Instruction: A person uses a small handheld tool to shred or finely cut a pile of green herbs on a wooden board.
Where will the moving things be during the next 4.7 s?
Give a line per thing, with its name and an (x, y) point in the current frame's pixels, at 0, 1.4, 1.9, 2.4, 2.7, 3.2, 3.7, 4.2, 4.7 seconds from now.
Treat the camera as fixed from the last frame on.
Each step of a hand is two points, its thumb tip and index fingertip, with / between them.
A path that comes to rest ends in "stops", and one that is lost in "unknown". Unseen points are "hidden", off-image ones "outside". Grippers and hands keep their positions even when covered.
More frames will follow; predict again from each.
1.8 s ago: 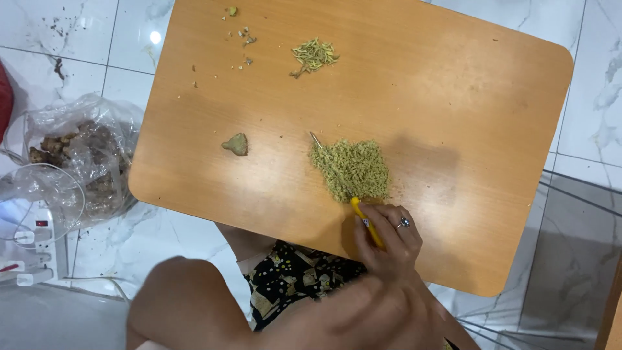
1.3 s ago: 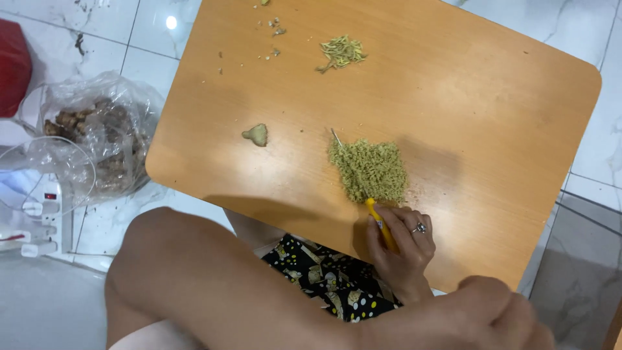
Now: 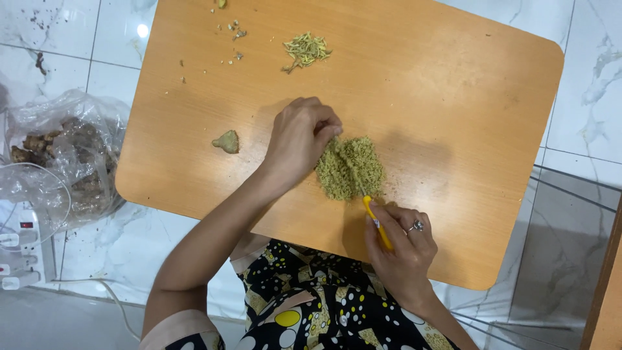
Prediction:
small knife with yellow handle: (364, 194) (367, 192) (387, 198) (382, 197) (374, 195) (370, 195) (372, 192) (387, 193) (390, 195)
left hand: (334, 130)/(336, 130) (343, 128)/(344, 125) (369, 129)/(373, 123) (361, 130)/(363, 131) (349, 128)/(351, 128) (343, 131)/(345, 131) (348, 125)/(350, 127) (363, 126)/(365, 128) (365, 124)/(369, 129)
right hand: (373, 216)/(371, 202) (374, 210)/(373, 195) (390, 218)/(393, 201) (386, 220)/(390, 203) (380, 215)/(382, 199) (376, 217)/(376, 200) (376, 213)/(378, 196) (391, 215)/(393, 199) (393, 218)/(399, 202)

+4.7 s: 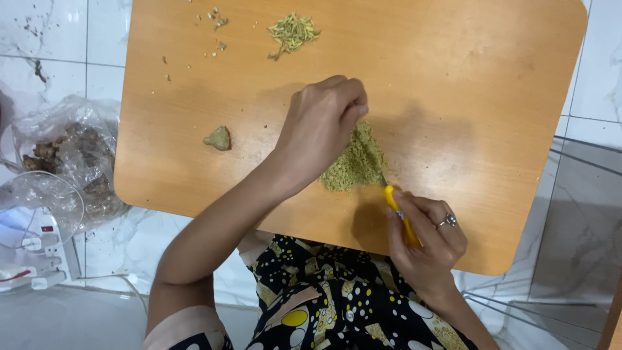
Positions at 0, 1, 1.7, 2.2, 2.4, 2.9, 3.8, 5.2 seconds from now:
small knife with yellow handle: (387, 185) (375, 186) (367, 192) (353, 187) (356, 192) (361, 186) (353, 204) (378, 179)
left hand: (354, 108)/(358, 113) (344, 113)/(350, 125) (330, 128)/(326, 134) (314, 122)/(316, 131) (311, 136)/(313, 137) (312, 130)/(315, 128) (303, 165)/(304, 153) (303, 166)/(316, 170)
right hand: (393, 208)/(397, 191) (385, 201)/(383, 192) (379, 205)/(375, 198) (366, 197)/(358, 188) (374, 212)/(365, 197) (377, 202)/(371, 189) (372, 222)/(364, 208) (394, 180)/(386, 176)

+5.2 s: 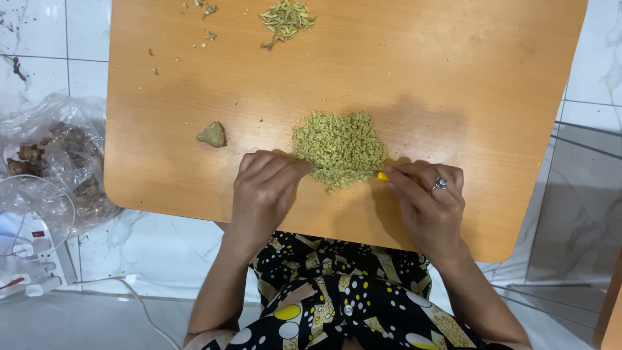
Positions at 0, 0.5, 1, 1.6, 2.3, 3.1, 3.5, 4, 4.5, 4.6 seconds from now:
small knife with yellow handle: (376, 175) (378, 176) (387, 197) (391, 174) (431, 187) (386, 157) (380, 157) (379, 151) stops
left hand: (299, 165)/(313, 169) (302, 167)/(315, 175) (302, 197)/(322, 197) (307, 179)/(326, 181) (355, 210)/(369, 205) (311, 186)/(324, 185) (301, 175)/(320, 178) (294, 165)/(313, 164) stops
right hand: (392, 176)/(383, 172) (396, 173)/(385, 174) (407, 195)/(396, 195) (407, 171)/(400, 175) (445, 192)/(442, 181) (409, 145)/(397, 154) (410, 149)/(387, 153) (404, 142)/(390, 149) (402, 151)/(387, 150) (402, 147)/(384, 149)

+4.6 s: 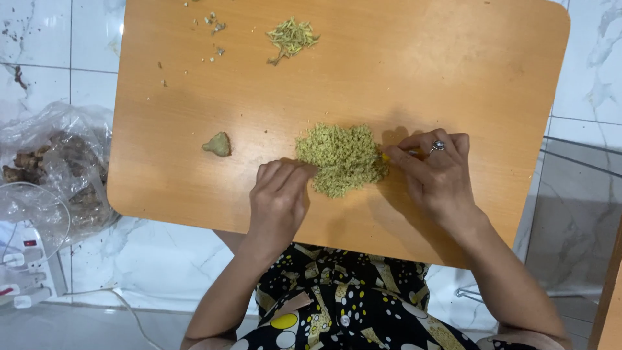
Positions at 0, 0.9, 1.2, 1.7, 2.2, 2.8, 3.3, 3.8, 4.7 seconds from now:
small knife with yellow handle: (379, 158) (379, 167) (384, 172) (389, 175) (382, 177) (390, 173) (389, 167) (378, 155) (375, 153)
left hand: (299, 170)/(318, 169) (300, 172)/(318, 173) (301, 175)/(320, 176) (303, 179)/(322, 182) (304, 180)/(322, 180) (310, 173)/(326, 175) (306, 171)/(327, 171) (290, 162)/(311, 159) (291, 164)/(307, 162)
right hand: (404, 155)/(386, 157) (406, 159)/(384, 166) (414, 167)/(390, 167) (416, 173)/(393, 171) (402, 172)/(385, 176) (409, 169)/(396, 176) (403, 164)/(400, 168) (392, 151)/(389, 155) (387, 150)/(387, 148)

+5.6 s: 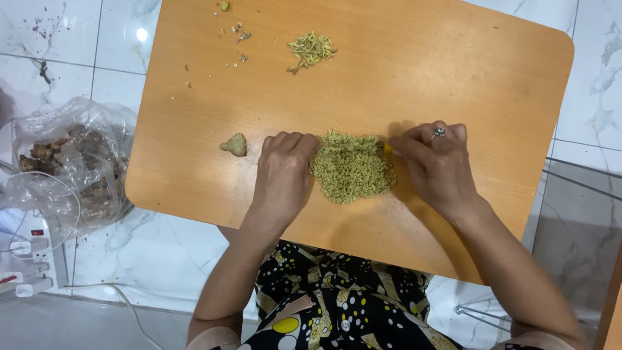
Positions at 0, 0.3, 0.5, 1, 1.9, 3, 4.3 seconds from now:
small knife with yellow handle: (382, 147) (383, 142) (381, 140) (384, 131) (385, 159) (379, 163) (393, 175)
left hand: (296, 149)/(319, 150) (296, 142)/(319, 141) (299, 139)/(320, 140) (304, 133)/(322, 134) (310, 156)/(326, 158) (303, 165)/(316, 167) (316, 178)/(332, 180)
right hand: (399, 145)/(391, 149) (395, 141)/(393, 140) (393, 140)/(389, 138) (392, 131)/(392, 130) (404, 156)/(394, 162) (401, 160)/(389, 165) (412, 174)/(402, 177)

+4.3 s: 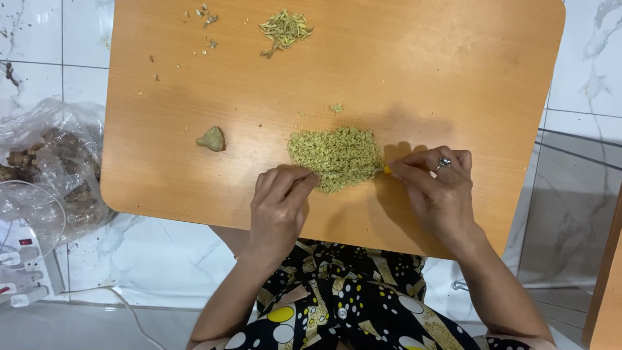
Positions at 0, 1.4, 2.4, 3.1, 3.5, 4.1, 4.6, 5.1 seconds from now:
small knife with yellow handle: (382, 169) (375, 169) (364, 157) (360, 147) (359, 145) (373, 143) (382, 110) (382, 158)
left hand: (300, 178)/(318, 179) (303, 172)/(311, 177) (280, 160)/(296, 162) (281, 158)/(291, 160) (284, 156)/(294, 159) (287, 148)/(309, 147) (301, 112)/(312, 116) (300, 162)/(319, 163)
right hand: (401, 167)/(392, 170) (392, 165)/(387, 170) (388, 157)/(374, 156) (378, 143)/(373, 147) (373, 142)/(370, 143) (392, 141)/(386, 144) (395, 110)/(392, 107) (399, 158)/(395, 157)

